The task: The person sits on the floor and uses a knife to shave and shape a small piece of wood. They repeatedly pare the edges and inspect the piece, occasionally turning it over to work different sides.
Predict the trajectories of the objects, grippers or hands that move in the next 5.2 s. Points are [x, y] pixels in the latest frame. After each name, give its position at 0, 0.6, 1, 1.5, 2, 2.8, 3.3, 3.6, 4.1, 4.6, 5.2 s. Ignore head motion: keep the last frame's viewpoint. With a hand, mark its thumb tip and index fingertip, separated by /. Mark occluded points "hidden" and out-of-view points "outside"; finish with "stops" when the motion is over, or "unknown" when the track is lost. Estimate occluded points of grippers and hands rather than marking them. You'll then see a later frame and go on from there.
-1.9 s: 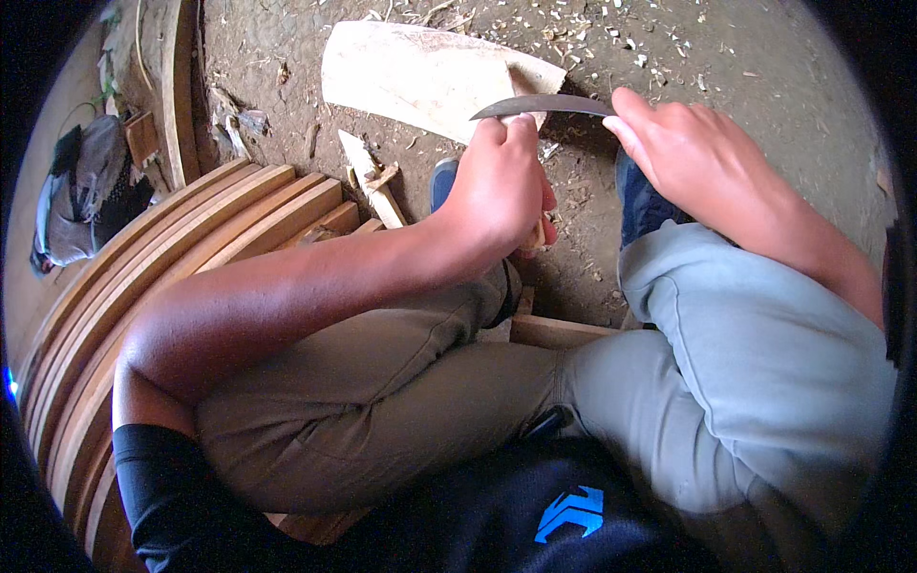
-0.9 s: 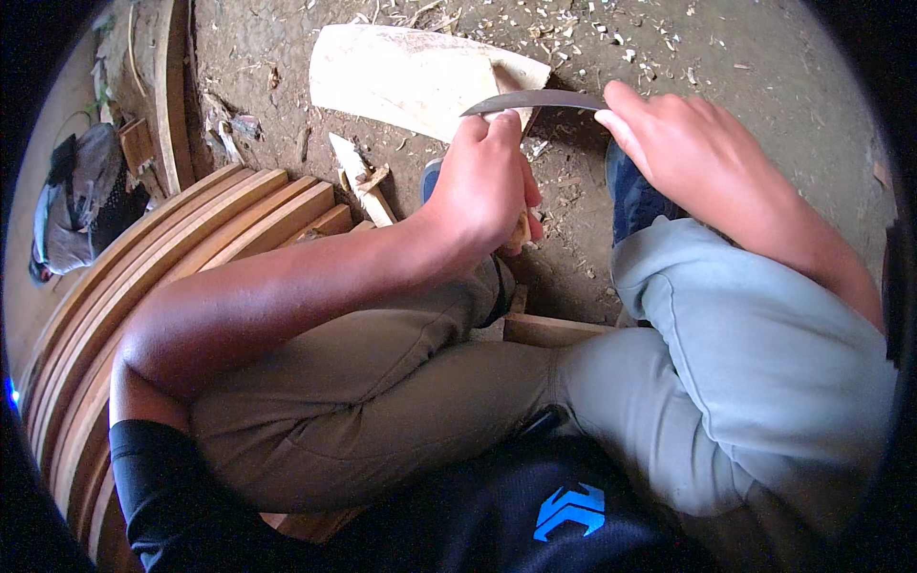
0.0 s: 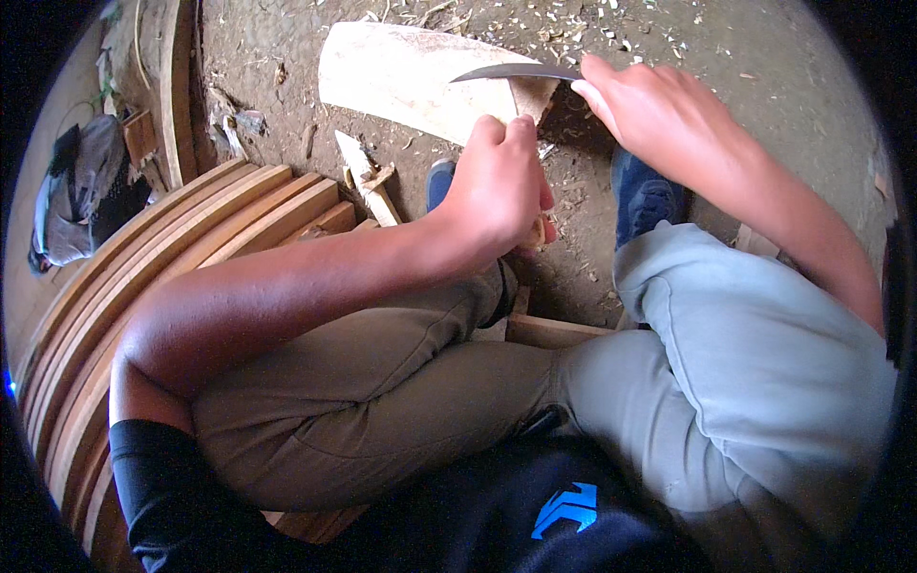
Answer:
curved knife with wooden handle: [555, 72] [565, 67] [577, 83] [572, 75] [558, 61] [567, 70] [578, 100] [574, 104] [569, 96] [567, 77] [574, 73]
left hand: [528, 114]/[530, 157] [533, 115]/[533, 152] [531, 114]/[534, 159] [529, 113]/[532, 150] [532, 111]/[550, 160] [532, 122]/[550, 171] [539, 116]/[553, 158] [546, 103]/[540, 182] [531, 99]/[535, 175] [538, 97]/[537, 178] [527, 111]/[540, 172]
right hand: [594, 97]/[617, 91] [601, 89]/[622, 84] [613, 107]/[635, 103] [610, 95]/[631, 90] [597, 81]/[621, 77] [594, 68]/[646, 87] [606, 115]/[649, 129] [607, 117]/[654, 129] [598, 112]/[644, 118] [605, 86]/[657, 103] [601, 82]/[653, 97]

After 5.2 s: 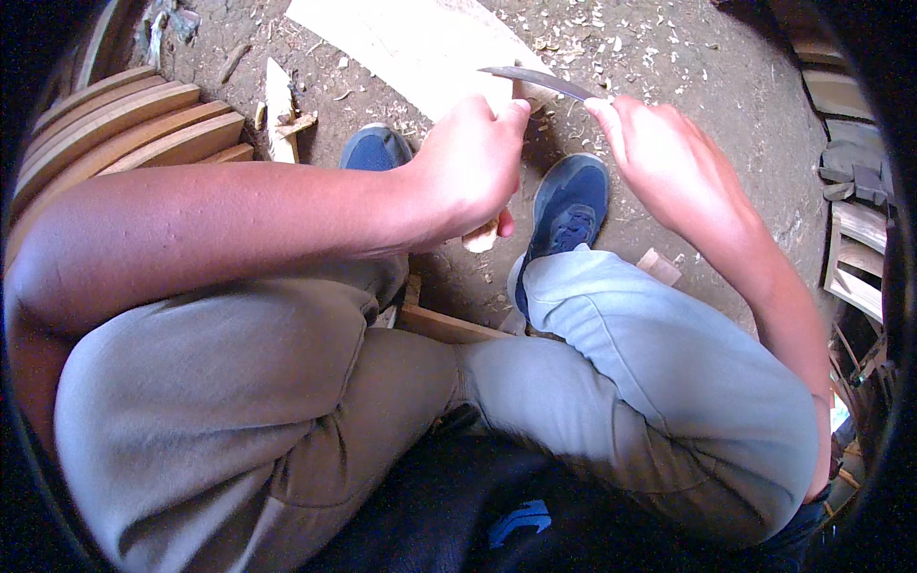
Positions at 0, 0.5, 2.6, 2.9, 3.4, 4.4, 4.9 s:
curved knife with wooden handle: [573, 89] [553, 58] [572, 79] [560, 66] [573, 80] [566, 78] [560, 71]
small flat wooden stick: [491, 155] [498, 145] [491, 138] [497, 135] [492, 136] [483, 131] [481, 131]
left hand: [521, 105]/[508, 167] [531, 96]/[517, 163] [529, 93]/[518, 154] [534, 89]/[525, 152] [532, 115]/[517, 162] [524, 88]/[513, 144] [525, 92]/[510, 148]
right hand: [603, 109]/[631, 136] [581, 77]/[619, 103] [598, 97]/[635, 129] [585, 79]/[619, 112] [600, 95]/[631, 132] [591, 98]/[628, 134] [580, 84]/[610, 119]

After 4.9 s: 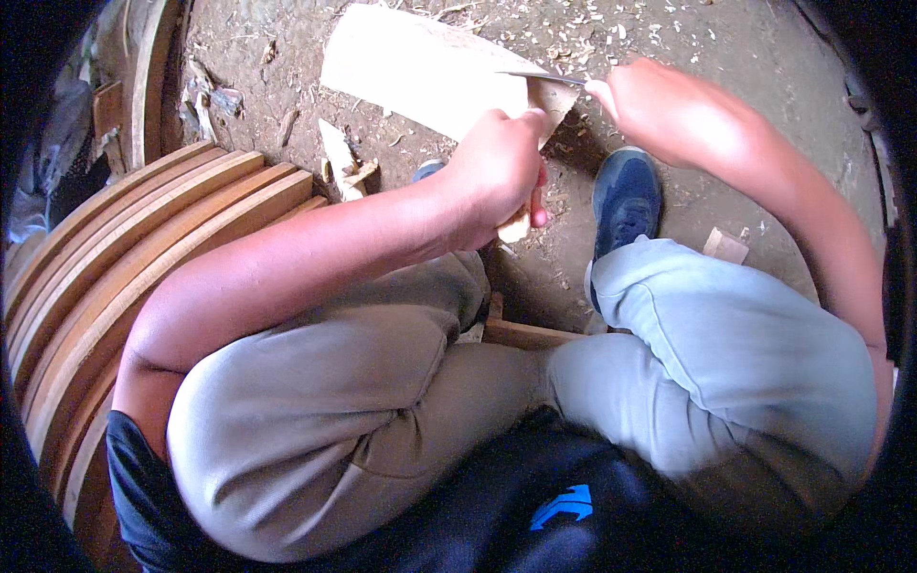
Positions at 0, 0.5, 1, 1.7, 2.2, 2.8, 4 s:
curved knife with wooden handle: [572, 80] [572, 76] [593, 89] [591, 90] [565, 74] [580, 87] [576, 81]
left hand: [544, 111]/[542, 165] [548, 110]/[548, 151] [554, 113]/[553, 150] [549, 112]/[548, 142] [543, 107]/[538, 137] [544, 112]/[537, 144] [544, 112]/[535, 145]
right hand: [590, 89]/[631, 113] [589, 97]/[619, 110] [616, 103]/[653, 123] [615, 106]/[653, 129] [586, 84]/[623, 102] [599, 102]/[633, 123] [595, 95]/[627, 117]

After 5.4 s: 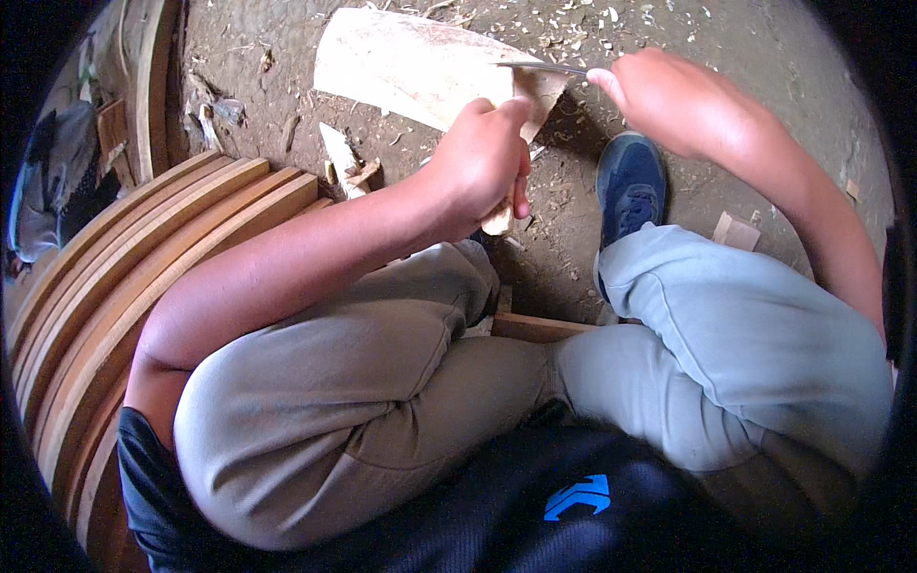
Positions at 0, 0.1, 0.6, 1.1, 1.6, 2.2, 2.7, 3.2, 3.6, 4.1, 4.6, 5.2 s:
curved knife with wooden handle: [573, 70] [571, 70] [578, 55] [594, 21] [564, 114] [560, 90] outside outside outside outside outside outside
small flat wooden stick: [497, 146] [497, 146] [492, 143] [516, 123] [377, 23] [370, 34] [448, 58] [478, 93] [479, 100] [482, 111] [488, 95] [494, 109]
left hand: [526, 101]/[518, 136] [526, 103]/[517, 138] [518, 100]/[510, 137] [551, 109]/[539, 124] outside/[404, 20] outside/[399, 17] [479, 41]/[479, 72] [504, 52]/[525, 97] [517, 63]/[518, 99] [506, 54]/[522, 110] [489, 64]/[513, 105] [529, 84]/[527, 93]
right hand: [593, 74]/[647, 101] [593, 75]/[643, 103] [579, 52]/[626, 79] [556, 45]/[565, 68] [580, 126]/[590, 132] [578, 109]/[590, 103] outside/[553, 3] [550, 10]/outside [548, 19]/outside [548, 19]/[545, 2] [564, 12]/[562, 2] [560, 37]/[556, 12]

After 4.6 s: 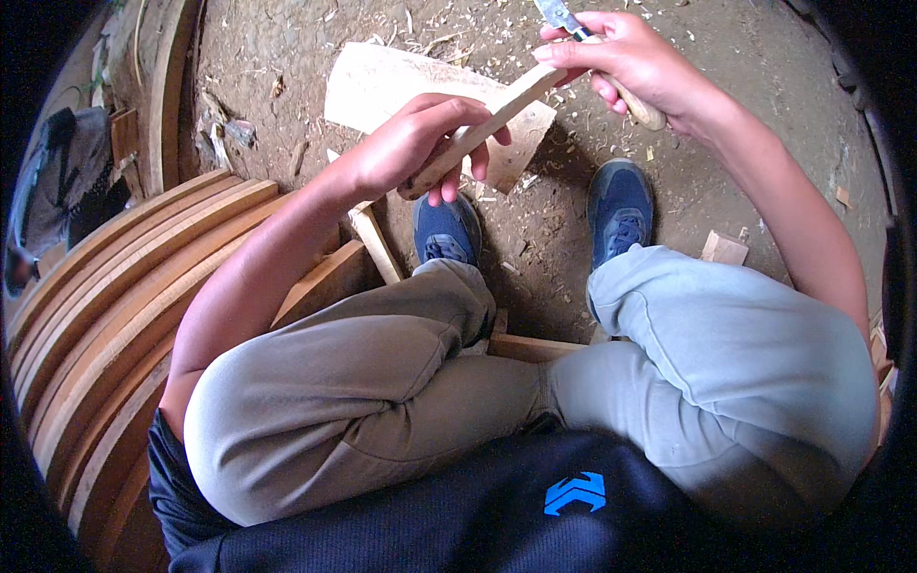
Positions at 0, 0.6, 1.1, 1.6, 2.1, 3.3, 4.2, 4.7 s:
curved knife with wooden handle: [580, 34] [569, 39] [571, 35] [581, 32] [588, 39] [559, 118] [537, 135] [559, 116]
small flat wooden stick: [481, 130] [487, 143] [477, 126] [480, 116] [488, 134] [487, 185] [501, 185] [489, 182]
left hand: [481, 103]/[503, 139] [517, 120]/[516, 127] [518, 133]/[508, 108] [508, 127]/[492, 100] [506, 125]/[496, 156] [497, 167]/[510, 187] [519, 163]/[522, 185] [504, 160]/[511, 184]
right hand: [548, 52]/[548, 40] [544, 76]/[542, 50] [547, 82]/[526, 38] [560, 85]/[531, 20] [573, 94]/[538, 24] [595, 124]/[563, 103] [600, 159]/[561, 132] [598, 131]/[566, 115]

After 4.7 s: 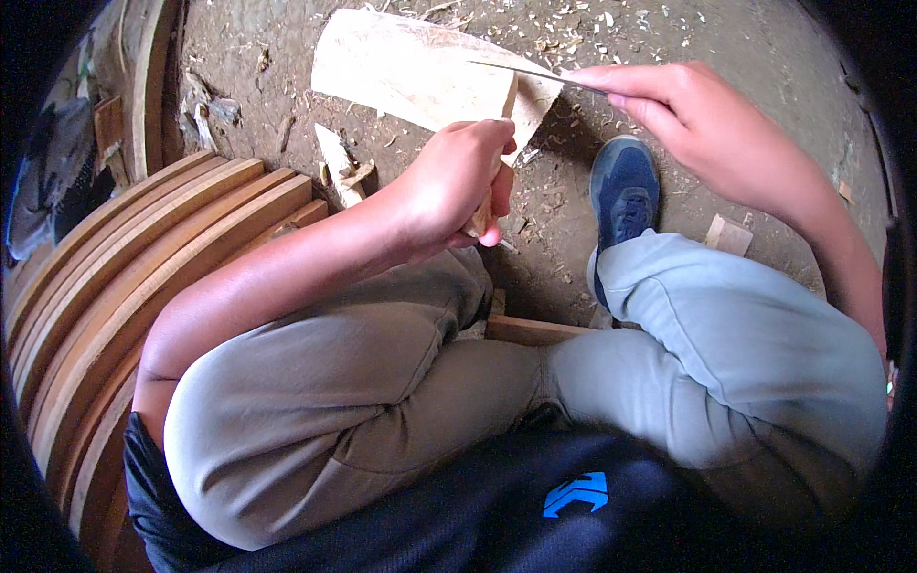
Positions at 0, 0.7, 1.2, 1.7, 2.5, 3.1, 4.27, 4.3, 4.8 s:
curved knife with wooden handle: [576, 83] [557, 106] [570, 74] [575, 111] [576, 102] [561, 96] [563, 131] stops
small flat wooden stick: [496, 150] [500, 154] [504, 149] [509, 155] [511, 152] [509, 152] [470, 140] stops
left hand: [514, 127]/[520, 154] [517, 127]/[521, 158] [524, 117]/[524, 152] [533, 125]/[534, 158] [536, 126]/[534, 158] [531, 126]/[531, 153] [469, 138]/[459, 179] stops
right hand: [619, 101]/[584, 83] [628, 124]/[582, 99] [615, 84]/[572, 58] [642, 139]/[602, 112] [643, 125]/[596, 97] [641, 127]/[587, 94] [581, 130]/[589, 126] stops

